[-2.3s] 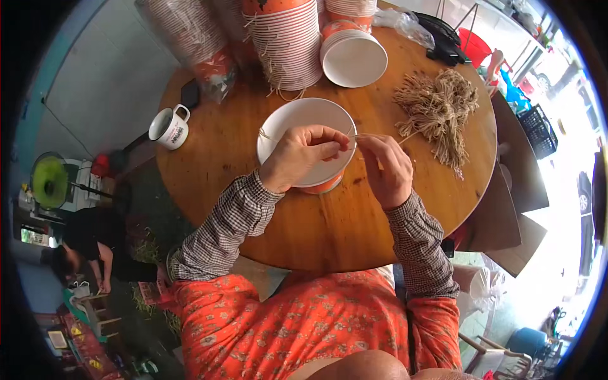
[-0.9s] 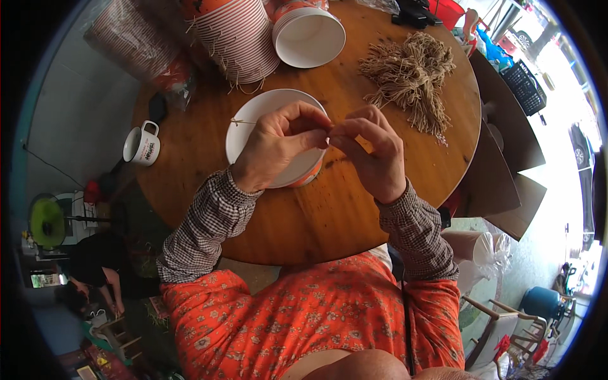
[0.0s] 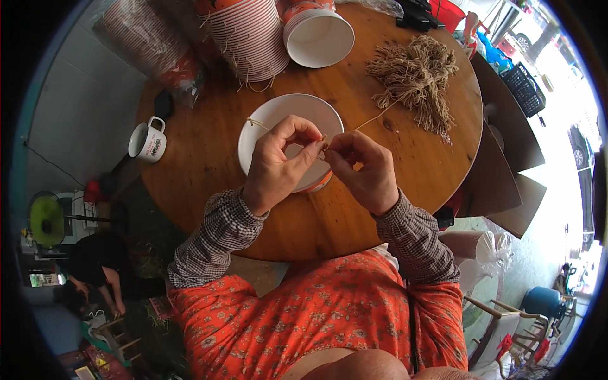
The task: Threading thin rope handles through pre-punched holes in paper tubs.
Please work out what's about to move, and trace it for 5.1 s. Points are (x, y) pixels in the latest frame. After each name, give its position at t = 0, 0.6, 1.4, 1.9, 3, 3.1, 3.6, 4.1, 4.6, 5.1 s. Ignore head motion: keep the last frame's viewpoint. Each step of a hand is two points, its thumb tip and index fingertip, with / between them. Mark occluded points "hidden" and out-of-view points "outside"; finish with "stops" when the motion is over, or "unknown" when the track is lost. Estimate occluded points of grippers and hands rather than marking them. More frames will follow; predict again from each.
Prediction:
orange paper tub: (291, 142) (290, 147) (292, 147) (293, 147) (289, 152) (286, 155) (266, 165) (265, 168) (270, 173) (280, 157)
thin tan rope piece: (323, 145) (326, 151) (329, 149) (339, 145) (302, 154) (306, 164) (282, 173) (281, 172) (274, 178) (324, 118)
left hand: (319, 144)/(315, 137) (315, 155)/(322, 145) (319, 145)/(332, 148) (336, 155)/(337, 150) (318, 179)/(320, 178) (300, 179)/(303, 176) (268, 189)/(270, 185) (279, 184)/(280, 172) (268, 191)/(266, 188) (280, 208)/(278, 201)
right hand: (328, 156)/(331, 147) (333, 160)/(334, 151) (337, 155)/(338, 146) (346, 148)/(345, 143) (332, 144)/(330, 140) (320, 150)/(321, 144) (289, 159)/(289, 157) (286, 169)/(286, 159) (291, 178)/(286, 164) (346, 138)/(346, 133)

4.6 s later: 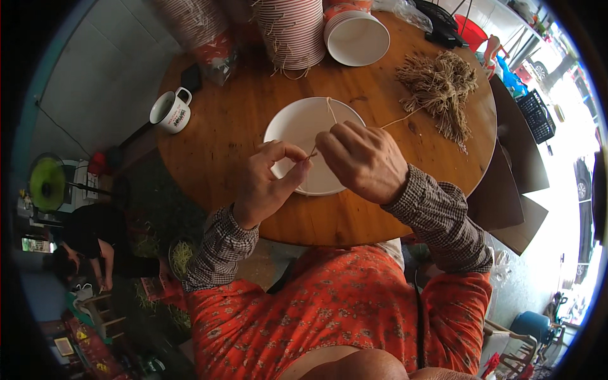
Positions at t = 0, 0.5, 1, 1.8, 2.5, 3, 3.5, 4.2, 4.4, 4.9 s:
orange paper tub: (313, 146) (320, 136) (333, 98) outside outside stops
thin tan rope piece: (314, 152) (366, 106) (332, 121) outside hidden hidden hidden hidden hidden hidden
left hand: (305, 166)/(302, 163) (311, 186)/(312, 178) (300, 115)/(300, 106) outside outside (335, 120)/(329, 100) (334, 118)/(333, 109) (334, 116)/(332, 111) (330, 113)/(329, 109) (340, 128)/(340, 123)
right hand: (334, 154)/(332, 138) (383, 127)/(384, 123) (387, 167)/(386, 149) (395, 158)/(393, 151) (395, 159)/(392, 152) (401, 148)/(399, 144) (407, 140)/(404, 137) (406, 140)/(404, 138) (406, 140)/(404, 138) (404, 105)/(402, 101)

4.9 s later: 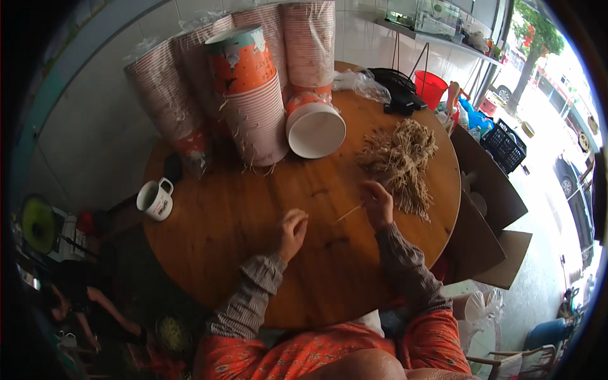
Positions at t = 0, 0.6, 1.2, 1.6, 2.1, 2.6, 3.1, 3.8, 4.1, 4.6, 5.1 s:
orange paper tub: (316, 133) (314, 133) (312, 140) (297, 149) (281, 182) (281, 182) (281, 182) (281, 182) (287, 179) (292, 188) (289, 190)
thin tan rope piece: (349, 213) (349, 213) (349, 213) (349, 213) (359, 205) (344, 207) (342, 206) (350, 205) (331, 200) (319, 210) (319, 213)
left hand: (306, 221)/(306, 216) (312, 227)/(313, 222) (293, 155)/(284, 149) (270, 167)/(259, 150) (287, 217)/(294, 225) (298, 224)/(297, 240) (304, 227)/(301, 226) (298, 219)/(296, 212) (292, 207)/(289, 197) (295, 218)/(292, 216) (302, 221)/(302, 217)
right hand: (364, 190)/(362, 187) (333, 112)/(336, 110) (333, 123)/(335, 116) (343, 177)/(344, 168) (324, 236)/(323, 232) (312, 234)/(312, 231) (312, 230)/(315, 225) (317, 222)/(318, 217) (331, 201)/(330, 203) (322, 213)/(321, 212) (319, 215)/(319, 213)

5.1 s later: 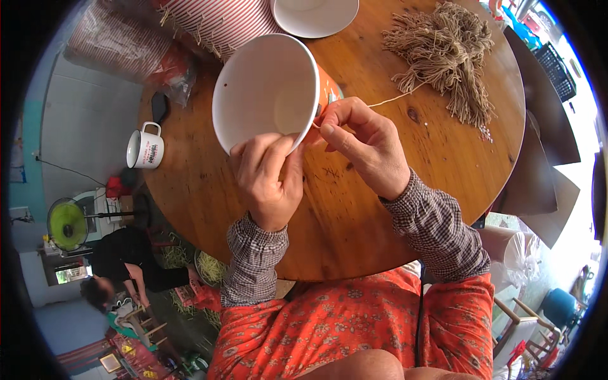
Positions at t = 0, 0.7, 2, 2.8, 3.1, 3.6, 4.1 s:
orange paper tub: (274, 96) (261, 133) (261, 141) (278, 131) (279, 131) (286, 132) (293, 130)
thin tan rope piece: (320, 128) (376, 112) (409, 91) (417, 103) (409, 96) (361, 119) (369, 130)
left hand: (298, 142)/(295, 136) (301, 143)/(305, 139) (295, 102)/(297, 108) (316, 102)/(326, 107) (323, 109)/(333, 112) (341, 133)/(343, 130) (350, 136)/(353, 132)
right hand: (324, 131)/(325, 126) (320, 138)/(322, 130) (348, 119)/(347, 112) (341, 126)/(340, 108) (345, 120)/(348, 106) (363, 113)/(367, 103) (373, 116)/(377, 105)

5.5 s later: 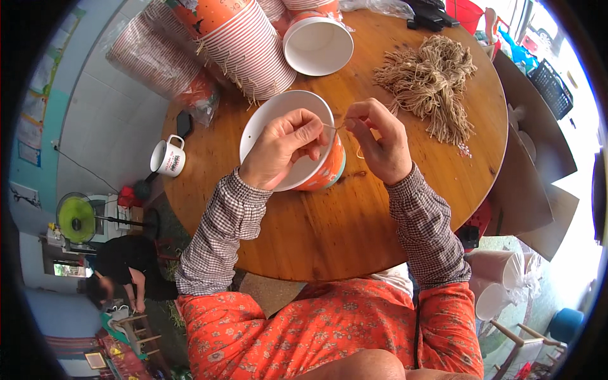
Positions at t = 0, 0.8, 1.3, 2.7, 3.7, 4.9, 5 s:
orange paper tub: (292, 142) (301, 143) (300, 144) (303, 142) (308, 136) (313, 138) (313, 138)
thin tan rope piece: (338, 128) (353, 146) (348, 131) (359, 137) hidden (350, 135) (349, 135)
left hand: (318, 124)/(322, 131) (334, 127)/(341, 131) (328, 122)/(329, 137) (332, 127)/(340, 127) (342, 132)/(349, 130) (339, 119)/(350, 127) (337, 119)/(349, 124)

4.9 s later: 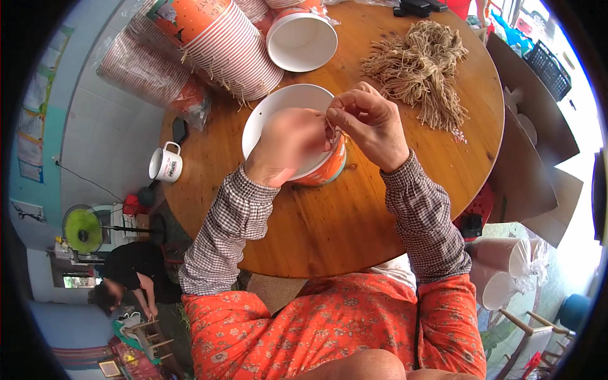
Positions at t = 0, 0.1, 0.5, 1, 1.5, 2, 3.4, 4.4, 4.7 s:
thin tan rope piece: (333, 129) (332, 129) (327, 128) (322, 129) (322, 129) (320, 127) (330, 120) (317, 112) (315, 128)
left hand: (320, 113)/(333, 120) (318, 114)/(331, 118) (311, 115)/(319, 116) (315, 116)/(319, 115) (319, 119)/(322, 117) (305, 117)/(317, 119) (320, 130)/(316, 123) (320, 119)/(321, 124) (317, 132)/(310, 136)
right hand: (331, 115)/(334, 110) (331, 115)/(334, 112) (332, 110)/(325, 111) (329, 122)/(329, 124) (331, 121)/(330, 121) (326, 120)/(327, 115) (338, 105)/(341, 107) (333, 123)/(329, 115) (328, 123)/(323, 116)

